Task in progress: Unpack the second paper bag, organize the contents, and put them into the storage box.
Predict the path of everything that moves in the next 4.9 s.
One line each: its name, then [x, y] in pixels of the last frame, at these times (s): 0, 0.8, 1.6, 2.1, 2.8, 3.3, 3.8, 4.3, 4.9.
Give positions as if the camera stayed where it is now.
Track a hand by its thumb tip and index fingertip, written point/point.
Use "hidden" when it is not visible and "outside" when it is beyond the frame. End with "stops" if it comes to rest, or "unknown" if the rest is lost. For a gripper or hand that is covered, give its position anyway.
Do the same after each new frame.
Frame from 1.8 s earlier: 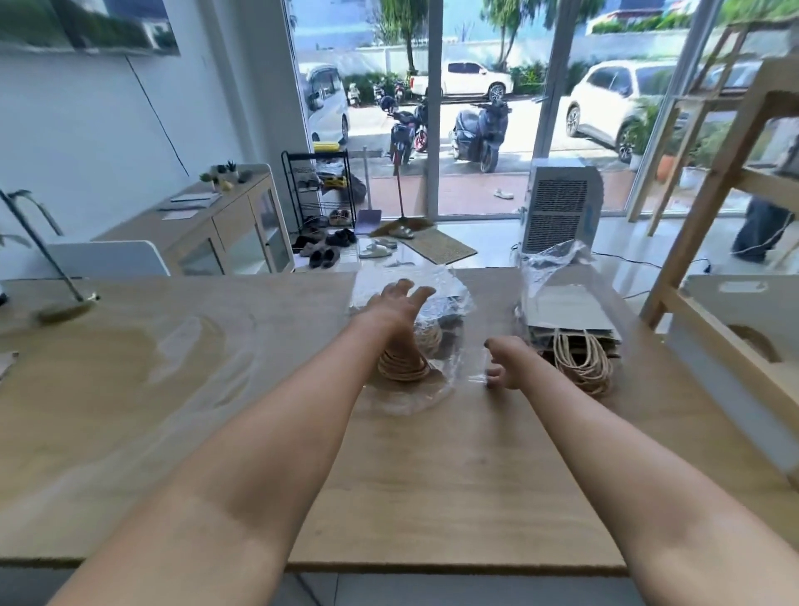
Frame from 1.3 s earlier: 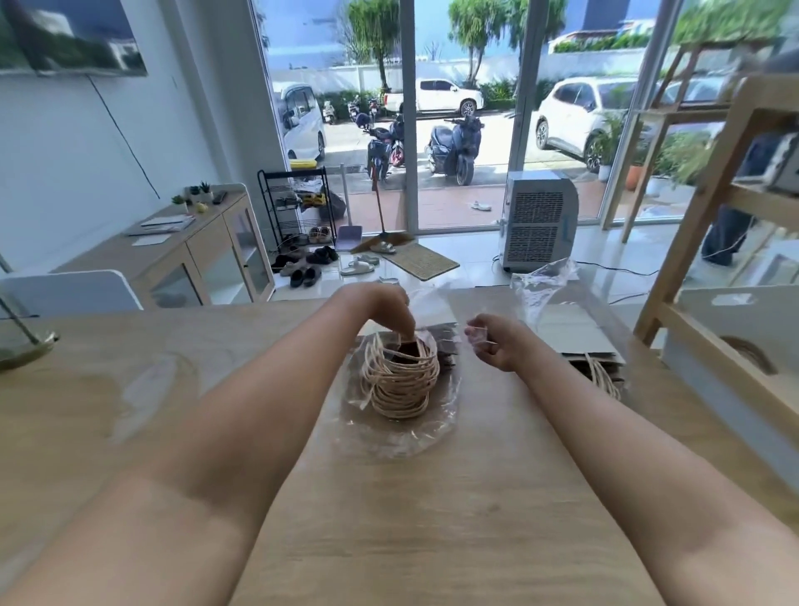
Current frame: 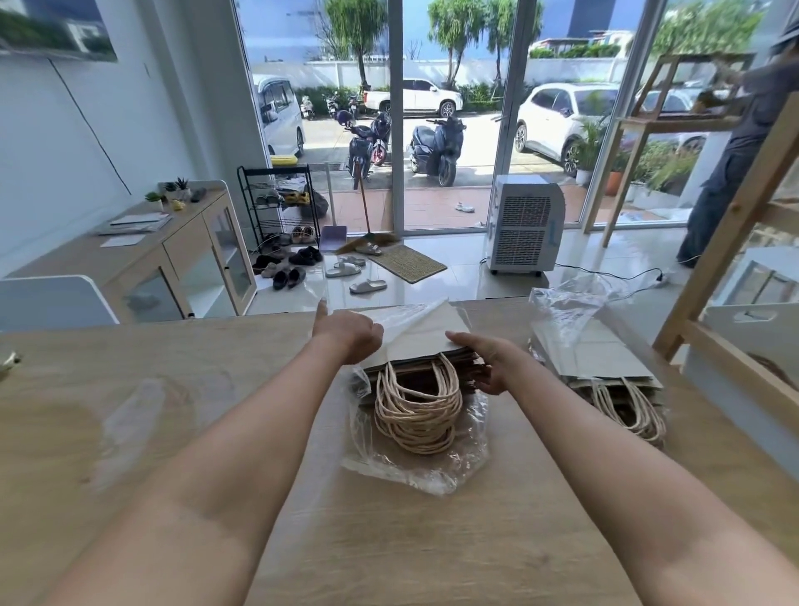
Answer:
stack of brown paper bags: [415, 350] [408, 346] [412, 341] [463, 365] [761, 579] outside [786, 605] [780, 601] [767, 586]
large plastic pack of paper bags: [412, 394] [408, 398] [406, 405] [381, 408] [442, 424] stops
left hand: [373, 320]/[362, 334] [373, 335]/[363, 343] [370, 326]/[361, 338] [378, 330]/[360, 326] [693, 501]/[648, 347] [752, 571]/[702, 461] [732, 574]/[696, 443] [723, 570]/[689, 436] [724, 556]/[681, 453]
right hand: [442, 337]/[460, 352] [417, 327]/[430, 350] [407, 346]/[408, 355] [496, 381]/[520, 391] outside outside outside outside outside

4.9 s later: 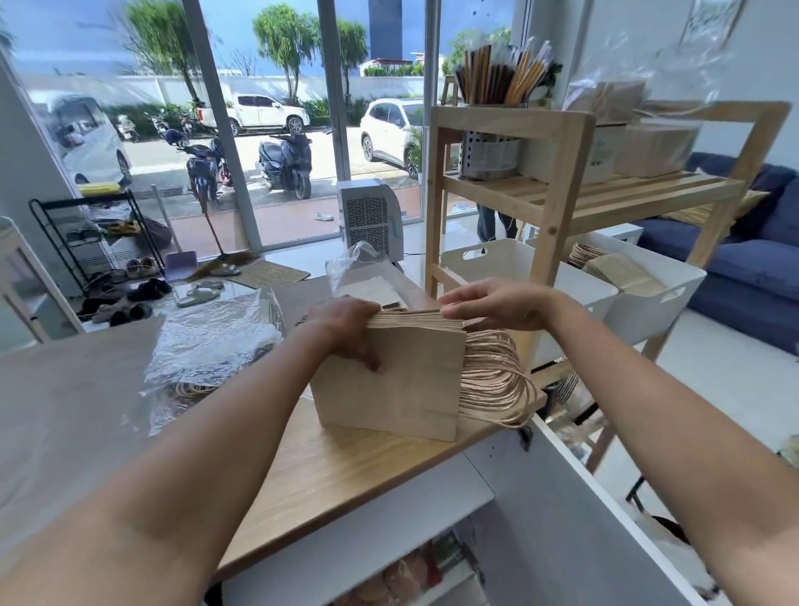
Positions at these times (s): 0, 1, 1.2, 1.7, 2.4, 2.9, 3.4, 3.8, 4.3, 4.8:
stack of brown paper bags: [393, 375] [396, 377] [397, 377] [396, 353] [401, 353] [402, 357] [405, 363] [405, 369] [456, 384] [576, 440]
left hand: [387, 373]/[374, 329] [382, 369]/[371, 321] [383, 370]/[372, 326] [384, 344]/[361, 315] [386, 377]/[372, 352] [354, 352]/[352, 311] [350, 336]/[358, 306] [359, 333]/[360, 307] [423, 322]/[425, 334] [566, 359]/[541, 364]
right hand: [446, 315]/[437, 310] [442, 309]/[438, 319] [441, 305]/[442, 319] [534, 324]/[515, 307] [441, 354]/[443, 300] [448, 347]/[439, 309] [436, 339]/[433, 294] [437, 331]/[434, 303] [482, 323]/[476, 328] [637, 385]/[619, 388]

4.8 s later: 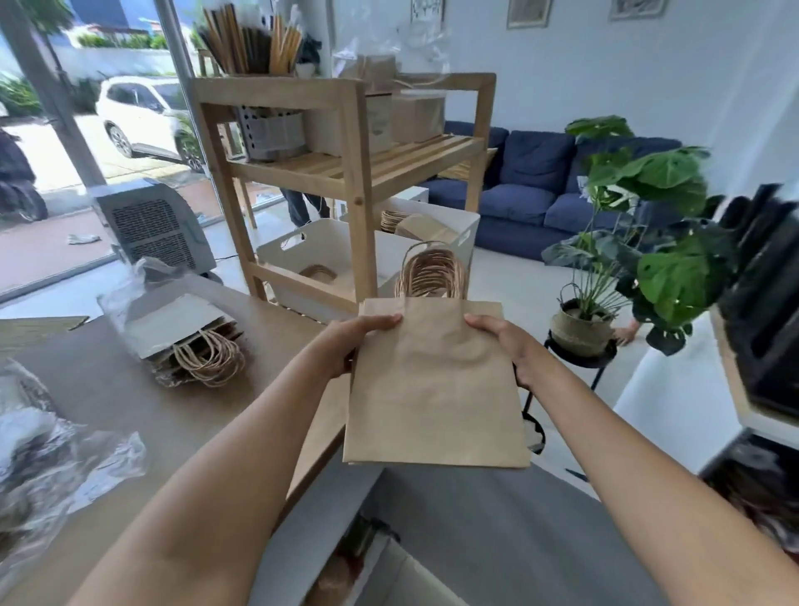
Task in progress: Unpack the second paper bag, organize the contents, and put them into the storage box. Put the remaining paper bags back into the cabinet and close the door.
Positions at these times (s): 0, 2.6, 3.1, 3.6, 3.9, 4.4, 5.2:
stack of brown paper bags: [434, 381] hidden hidden [347, 266] stops

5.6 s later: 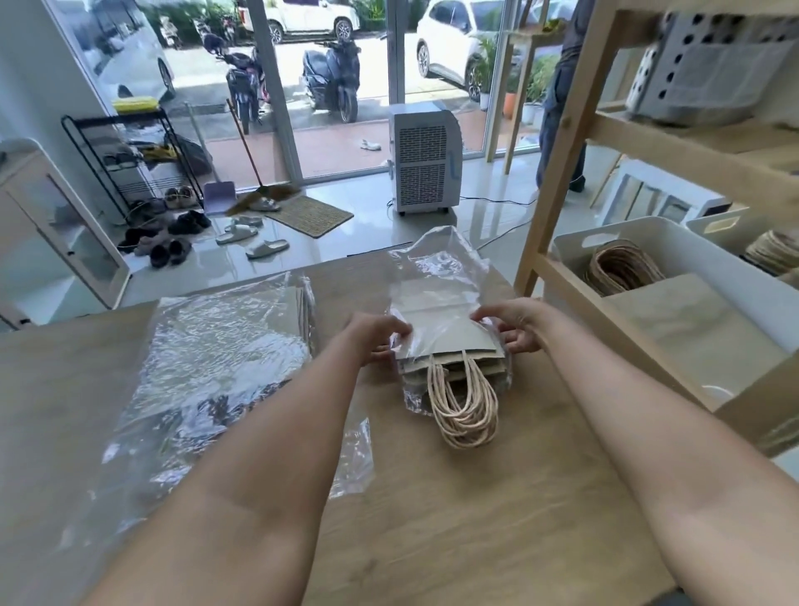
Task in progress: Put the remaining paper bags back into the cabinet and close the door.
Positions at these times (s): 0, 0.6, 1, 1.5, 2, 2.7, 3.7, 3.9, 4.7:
small plastic pack of paper bags: [446, 337] [503, 519] outside outside outside outside [532, 587] outside [508, 604]
left hand: [412, 331]/[400, 329] [464, 476]/[433, 462] outside outside outside outside outside outside outside
right hand: [467, 322]/[482, 320] [560, 496]/[573, 513] outside outside outside [564, 604]/[558, 591] [567, 605]/outside outside outside

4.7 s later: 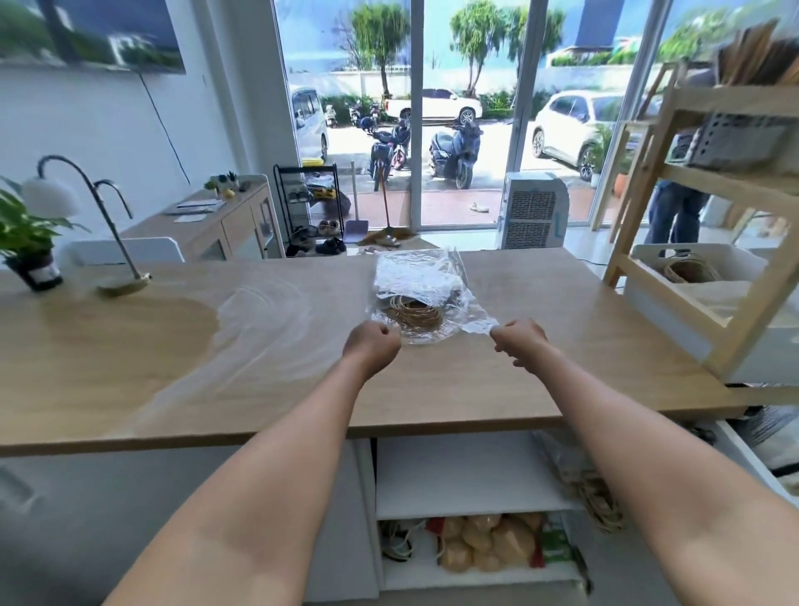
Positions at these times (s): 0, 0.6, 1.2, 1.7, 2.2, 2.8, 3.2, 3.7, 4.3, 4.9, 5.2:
large plastic pack of paper bags: [418, 291] [418, 291] [415, 299] [444, 326] [601, 450] outside outside [441, 549] [449, 503] [447, 484] [450, 482]
left hand: [394, 326]/[385, 346] [383, 258]/[368, 271] [387, 285]/[383, 286] [412, 309]/[403, 310] [553, 399]/[540, 392] outside [430, 572]/[420, 562] [401, 520]/[400, 513] [418, 459]/[414, 471] [419, 447]/[407, 461] [443, 469]/[430, 474]
right hand: [496, 335]/[494, 344] [463, 261]/[476, 278] [447, 286]/[456, 287] [491, 318]/[488, 319] [693, 478]/[679, 476] outside outside [484, 518]/[490, 519] [491, 471]/[487, 469] [504, 457]/[510, 456] [526, 483]/[539, 481]

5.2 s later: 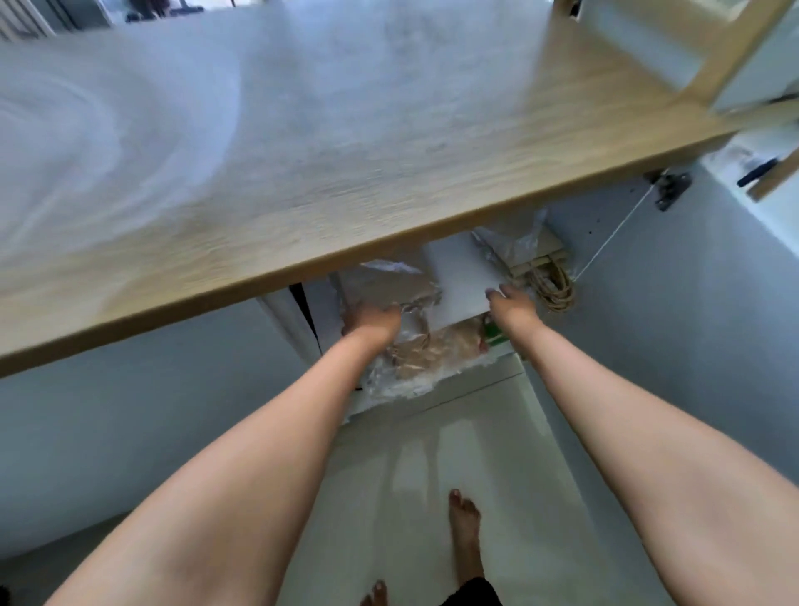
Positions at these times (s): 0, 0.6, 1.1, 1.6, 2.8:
white cabinet door: [699, 319] [763, 402] [749, 392] [693, 397] [489, 310]
left hand: [393, 301]/[377, 311] [496, 159]/[463, 119] [468, 164]/[420, 130] stops
right hand: [489, 289]/[499, 284] [744, 240]/[783, 218] [754, 239]/outside [735, 239]/[779, 243] [624, 193]/[614, 208]

